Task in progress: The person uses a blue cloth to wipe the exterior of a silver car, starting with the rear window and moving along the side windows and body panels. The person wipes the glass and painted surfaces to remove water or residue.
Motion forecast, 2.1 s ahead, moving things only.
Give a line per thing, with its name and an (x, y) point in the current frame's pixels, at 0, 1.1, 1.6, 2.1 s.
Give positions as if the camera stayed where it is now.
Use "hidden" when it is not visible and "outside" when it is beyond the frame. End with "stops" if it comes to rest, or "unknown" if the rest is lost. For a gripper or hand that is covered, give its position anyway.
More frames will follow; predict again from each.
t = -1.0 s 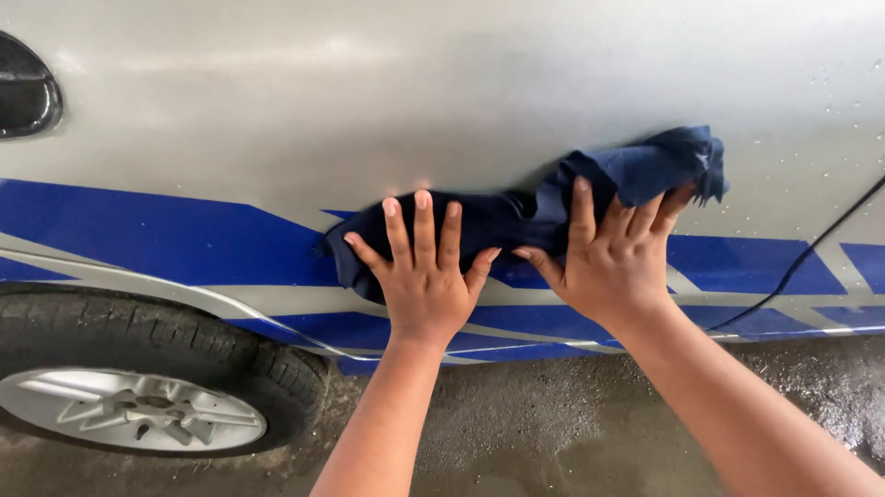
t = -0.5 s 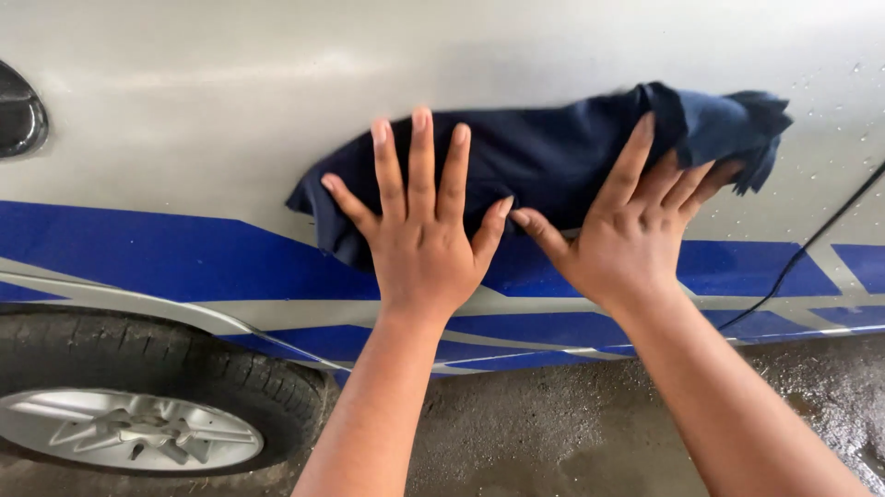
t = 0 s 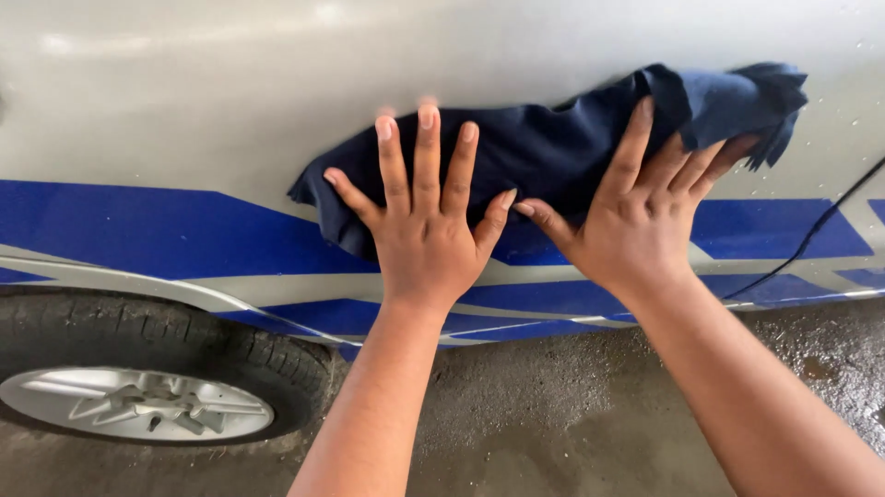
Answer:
dark blue cloth: (542, 155) hidden hidden (523, 151)

